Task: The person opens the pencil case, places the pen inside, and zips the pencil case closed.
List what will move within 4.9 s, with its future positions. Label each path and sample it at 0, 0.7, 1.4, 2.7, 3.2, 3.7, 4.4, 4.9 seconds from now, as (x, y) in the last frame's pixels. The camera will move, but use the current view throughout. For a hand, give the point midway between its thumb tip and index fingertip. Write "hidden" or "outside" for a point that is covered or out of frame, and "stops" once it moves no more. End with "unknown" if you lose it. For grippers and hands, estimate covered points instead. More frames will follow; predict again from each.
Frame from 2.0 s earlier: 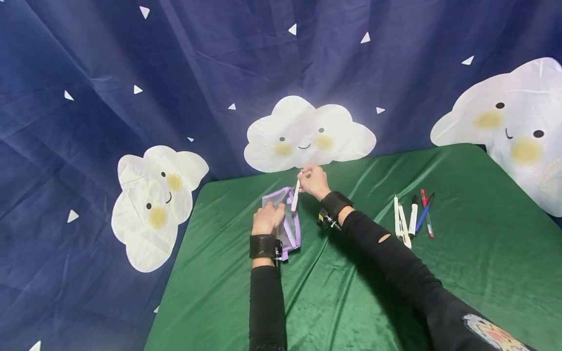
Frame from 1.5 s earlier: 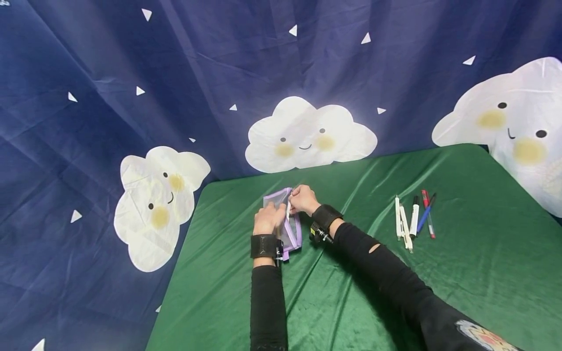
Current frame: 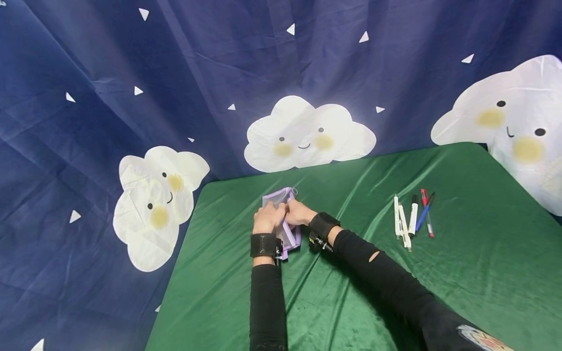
blue pen: (425, 213) (425, 213) (425, 213) (425, 213) (428, 217) (427, 212) (412, 175) (372, 158)
right hand: (285, 220) (290, 204) (309, 160) (431, 198) (428, 198) (432, 182) (413, 145) (378, 128)

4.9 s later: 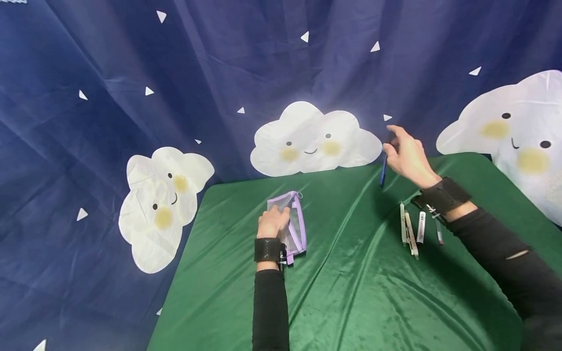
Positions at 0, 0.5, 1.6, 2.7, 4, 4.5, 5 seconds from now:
blue pen: (385, 164) (352, 155) (303, 196) (293, 211) hidden hidden hidden
right hand: (388, 134) (357, 134) (305, 178) (291, 211) (292, 221) (295, 213) (308, 187)

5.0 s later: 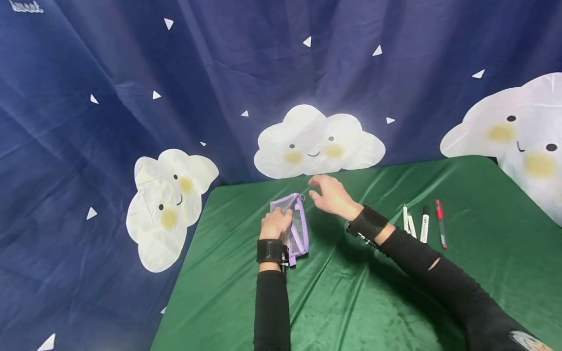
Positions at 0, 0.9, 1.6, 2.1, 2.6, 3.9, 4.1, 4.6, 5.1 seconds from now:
red pen: (441, 224) (441, 224) (441, 224) (443, 223) (445, 221) (359, 171) (343, 174) (318, 193) (304, 213)
right hand: (310, 188) (408, 163) (437, 182) unknown

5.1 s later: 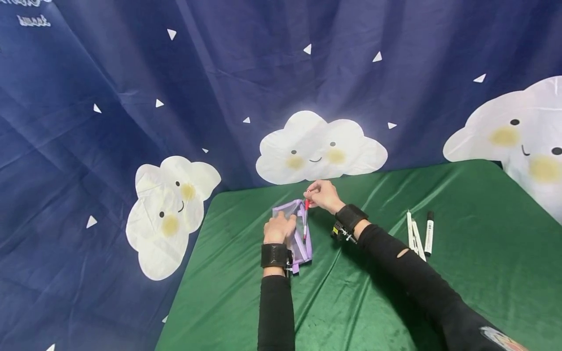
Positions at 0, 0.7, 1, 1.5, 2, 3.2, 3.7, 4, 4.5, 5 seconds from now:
red pen: (306, 218) (301, 229) (299, 231) (300, 232) hidden hidden hidden hidden hidden hidden
right hand: (306, 194) (298, 215) (298, 223) (299, 228) (303, 233) (301, 243) (305, 218) (317, 196) (381, 160) (421, 168)

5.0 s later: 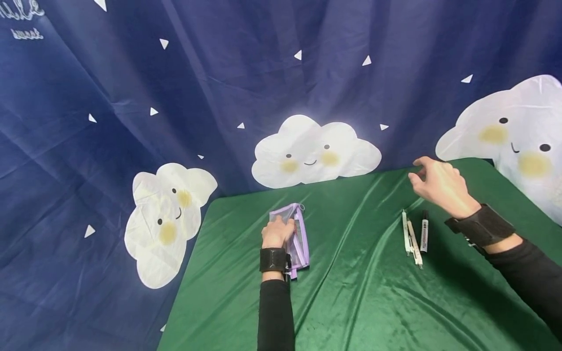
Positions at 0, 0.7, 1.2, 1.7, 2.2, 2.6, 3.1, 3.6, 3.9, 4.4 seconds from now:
white marker with black cap: (424, 233) (424, 233) (424, 235) (423, 212) (381, 194) (355, 188) (329, 192) (311, 204) (304, 213) (294, 222)
right hand: (413, 169) (425, 212) (428, 223) (422, 190) (383, 172) (357, 168) (333, 175) (315, 187) (308, 195) (295, 209)

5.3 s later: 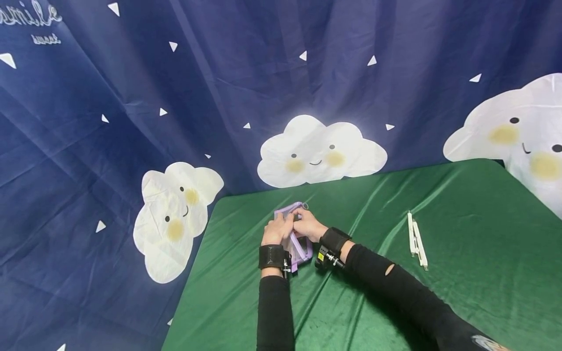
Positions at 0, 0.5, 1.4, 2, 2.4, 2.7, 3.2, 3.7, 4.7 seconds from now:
right hand: (288, 223) (284, 225) (282, 239) (286, 244) (285, 244) (291, 241) (300, 234) (321, 204) (408, 200)

